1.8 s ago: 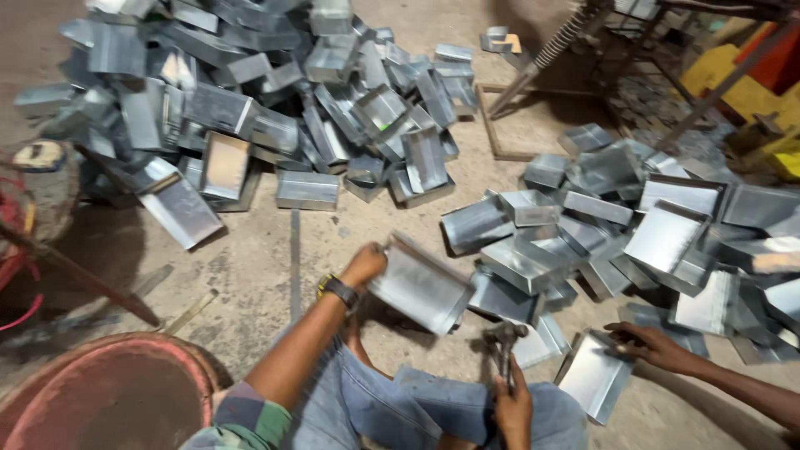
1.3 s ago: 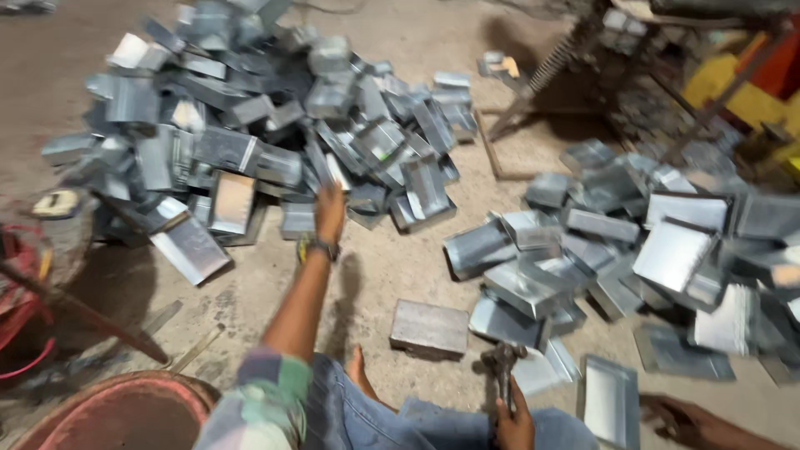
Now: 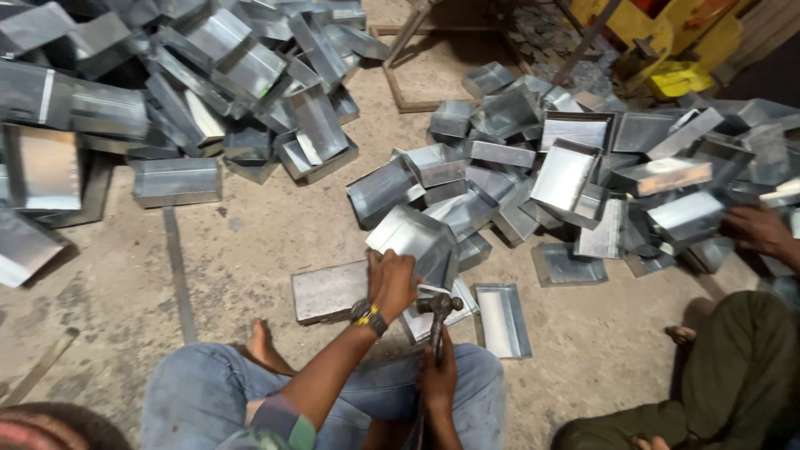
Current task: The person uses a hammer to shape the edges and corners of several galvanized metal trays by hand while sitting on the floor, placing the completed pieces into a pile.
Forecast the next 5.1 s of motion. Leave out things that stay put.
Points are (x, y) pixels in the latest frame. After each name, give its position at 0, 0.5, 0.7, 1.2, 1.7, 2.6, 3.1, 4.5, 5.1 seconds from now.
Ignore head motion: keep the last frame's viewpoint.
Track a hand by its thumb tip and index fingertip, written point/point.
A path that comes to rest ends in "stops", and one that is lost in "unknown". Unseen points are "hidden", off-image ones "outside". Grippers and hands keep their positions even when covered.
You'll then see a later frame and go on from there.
ball-peen hammer: (438, 323) (427, 315) (411, 312) (398, 292) (381, 272) (419, 270) (426, 270) (443, 275) (415, 267)
galvanized metal tray: (408, 241) (319, 283) (323, 287) (326, 273) (326, 291) (329, 272) (332, 288) (329, 284) (338, 286)
left hand: (419, 282)/(411, 275) (377, 296)/(363, 283) (344, 276)/(316, 249) (347, 271)/(326, 238) (343, 299)/(326, 261) (352, 286)/(343, 257) (354, 302)/(345, 276) (332, 287)/(329, 265) (300, 300)/(294, 276)
right hand: (427, 351)/(443, 330) (420, 345)/(433, 320) (408, 336)/(417, 308) (397, 324)/(404, 295) (387, 307)/(394, 279) (411, 324)/(424, 297) (419, 314)/(433, 285) (432, 323)/(439, 300) (409, 311)/(422, 287)

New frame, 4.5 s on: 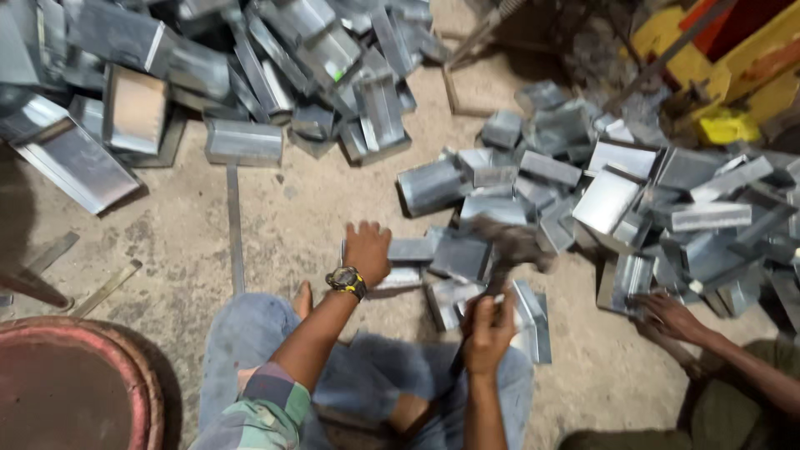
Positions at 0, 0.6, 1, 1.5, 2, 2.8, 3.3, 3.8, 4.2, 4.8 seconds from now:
ball-peen hammer: (502, 260) (468, 251) (430, 255) (410, 264) (498, 249) (521, 221) (468, 253) (453, 252) (465, 242) (530, 253)
galvanized metal tray: (390, 254) (391, 260) (391, 260) (403, 262) (373, 258) (395, 253) (397, 254) (399, 253) (400, 251) (380, 259)
left hand: (382, 261)/(383, 239) (346, 270)/(343, 247) (352, 274)/(348, 251) (358, 270)/(351, 249) (360, 249)/(363, 240) (385, 238)/(386, 232) (384, 242)/(386, 233) (378, 251)/(379, 215) (368, 266)/(365, 249) (375, 260)/(377, 249)
right hand: (488, 302)/(494, 283) (458, 291)/(471, 271) (431, 283)/(446, 263) (402, 296)/(417, 276) (479, 299)/(499, 273) (490, 270)/(494, 256) (459, 288)/(476, 255) (458, 285)/(470, 252) (460, 293)/(478, 258) (481, 278)/(517, 252)

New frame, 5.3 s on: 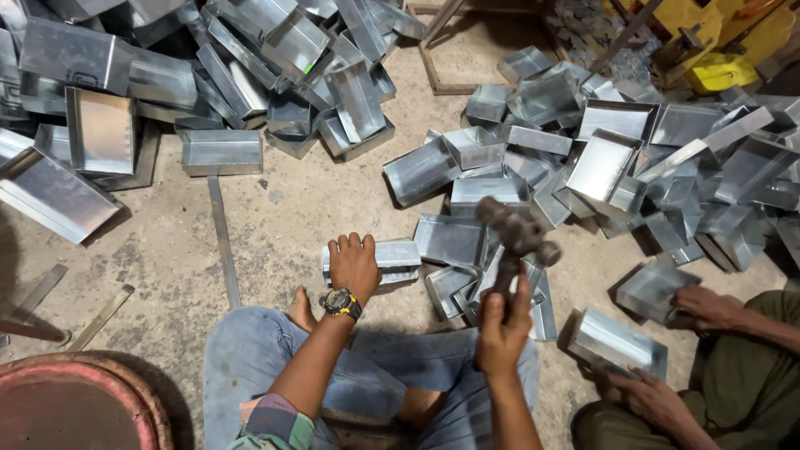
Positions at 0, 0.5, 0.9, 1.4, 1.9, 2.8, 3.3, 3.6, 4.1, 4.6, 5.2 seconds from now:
ball-peen hammer: (512, 247) (479, 251) (487, 227) (435, 262) (447, 265) (474, 260) (467, 252) (526, 274) (395, 273) (556, 237) (505, 217)
galvanized metal tray: (372, 260) (400, 247) (407, 254) (405, 258) (403, 261) (372, 260) (380, 256) (400, 260) (407, 258) (388, 256) (390, 248)
left hand: (366, 257)/(366, 247) (373, 266)/(367, 242) (374, 273)/(367, 254) (373, 277)/(365, 257) (361, 270)/(356, 245) (367, 255)/(366, 248) (364, 266)/(359, 235) (356, 280)/(349, 262) (365, 278)/(352, 254) (376, 245)/(376, 238) (378, 243)/(379, 233)
right hand: (492, 296)/(519, 266) (476, 302)/(494, 264) (461, 293)/(490, 245) (432, 306)/(445, 267) (446, 306)/(459, 268) (473, 306)/(487, 277) (466, 305)/(478, 273) (479, 310)/(493, 296) (396, 310)/(409, 284) (519, 300)/(561, 264) (487, 273)/(514, 237)

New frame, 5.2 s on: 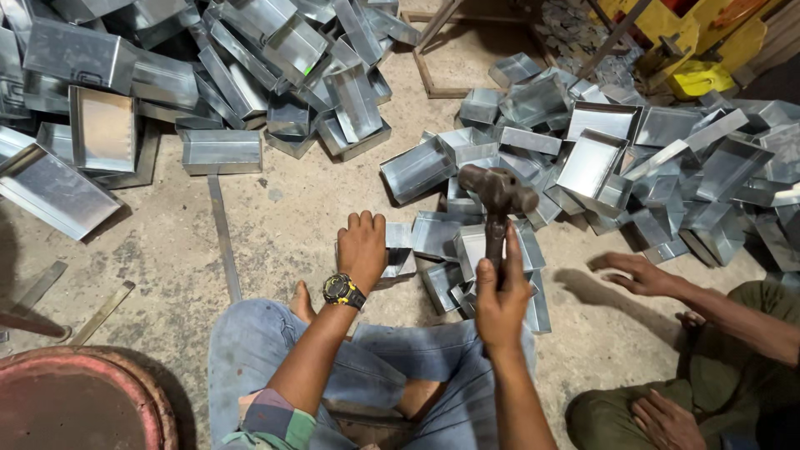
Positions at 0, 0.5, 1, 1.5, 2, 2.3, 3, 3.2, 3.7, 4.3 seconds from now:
ball-peen hammer: (498, 212) (461, 256) (483, 236) (476, 230) (399, 240) (388, 240) (429, 242) (440, 239) (449, 269) (470, 243)
galvanized metal tray: (388, 246) (378, 244) (366, 257) (410, 258) (411, 251) (410, 258) (373, 260) (370, 257) (371, 259) (374, 262)
left hand: (377, 242)/(377, 231) (352, 252)/(336, 231) (364, 253)/(365, 248) (376, 270)/(370, 251) (380, 266)/(367, 245) (380, 275)/(370, 256) (371, 257)/(372, 247) (369, 257)/(372, 244) (340, 265)/(333, 235) (364, 248)/(364, 238)
right hand: (482, 266)/(507, 232) (461, 295)/(473, 265) (473, 286)/(494, 255) (471, 288)/(494, 247) (408, 277)/(412, 240) (400, 286)/(403, 252) (442, 271)/(449, 246) (445, 283)/(450, 254) (452, 301)/(460, 277) (474, 294)/(483, 264)

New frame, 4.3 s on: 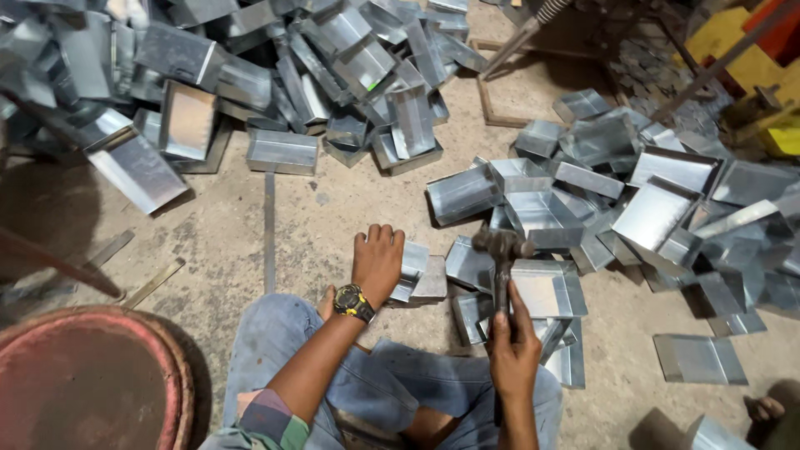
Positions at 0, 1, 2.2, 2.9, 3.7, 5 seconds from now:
ball-peen hammer: (502, 265) (483, 289) (495, 254) (468, 272) (471, 272) (479, 298)
galvanized metal tray: (402, 269) (398, 260) (378, 265) (382, 269) (385, 255) (375, 175)
left hand: (394, 253)/(395, 243) (379, 270)/(353, 229) (387, 271)/(384, 253) (385, 252)/(385, 252) (389, 251)/(391, 245) (350, 158)/(348, 163)
right hand: (499, 318)/(513, 289) (483, 335)/(492, 310) (487, 310)/(501, 281) (462, 315)/(477, 286) (470, 313)/(482, 286) (472, 333)/(487, 309)

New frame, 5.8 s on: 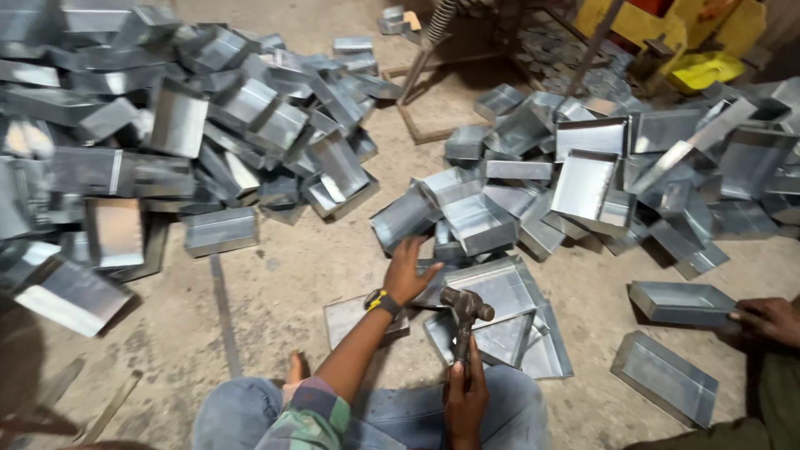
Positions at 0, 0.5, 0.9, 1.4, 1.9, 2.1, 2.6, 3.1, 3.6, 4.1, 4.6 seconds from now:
ball-peen hammer: (464, 323) (484, 316) (456, 312) (440, 289) (431, 299) (449, 293) (444, 306) (437, 306) (410, 309) (415, 283) (450, 299)
galvanized metal tray: (480, 222) (452, 218) (367, 296) (374, 322) (372, 306) (372, 305) (372, 303) (366, 310) (370, 298) (373, 316) (384, 304)
left hand: (440, 266)/(422, 238) (458, 262)/(450, 256) (416, 321)/(405, 313) (380, 318)/(357, 278) (376, 313)/(352, 273) (372, 301)/(351, 264) (356, 288)/(353, 278) (379, 323)/(355, 278) (384, 304)/(367, 267) (383, 337)/(371, 289) (359, 281)/(360, 282)
right hand: (456, 365)/(470, 339) (469, 360)/(488, 337) (450, 354)/(463, 328) (438, 349)/(453, 316) (437, 341)/(443, 310) (444, 349)/(459, 317) (447, 353)/(457, 324) (438, 346)/(450, 318) (421, 343)/(425, 312) (414, 334)/(420, 308) (450, 341)/(458, 311)

